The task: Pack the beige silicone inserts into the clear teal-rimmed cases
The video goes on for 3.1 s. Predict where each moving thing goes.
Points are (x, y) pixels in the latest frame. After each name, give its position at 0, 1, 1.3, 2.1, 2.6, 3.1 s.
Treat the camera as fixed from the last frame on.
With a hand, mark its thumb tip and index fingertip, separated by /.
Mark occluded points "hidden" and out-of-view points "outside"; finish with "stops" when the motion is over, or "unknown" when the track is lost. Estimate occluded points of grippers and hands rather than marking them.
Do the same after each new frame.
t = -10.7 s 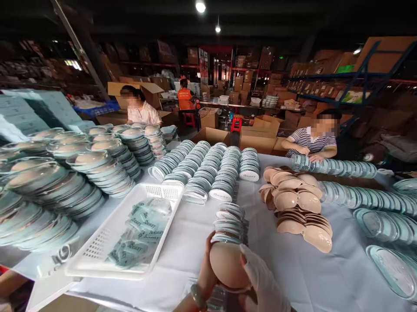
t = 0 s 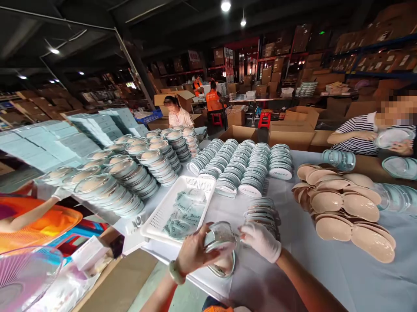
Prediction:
stack of clear teal-rimmed cases: (220, 240) (207, 248) stops
stack of clear teal-rimmed cases: (261, 227) (248, 228) (250, 230) (225, 243) (205, 243) (220, 271)
left hand: (216, 252)/(214, 226) (235, 224)/(238, 220) (240, 229)/(242, 228) (212, 234)/(218, 230) (192, 236)/(209, 227) (212, 283)/(214, 235)
right hand: (245, 231)/(240, 232) (262, 248)/(270, 233) (269, 246)/(265, 240) (253, 251)/(245, 258) (237, 251)/(230, 260) (247, 230)/(240, 236)

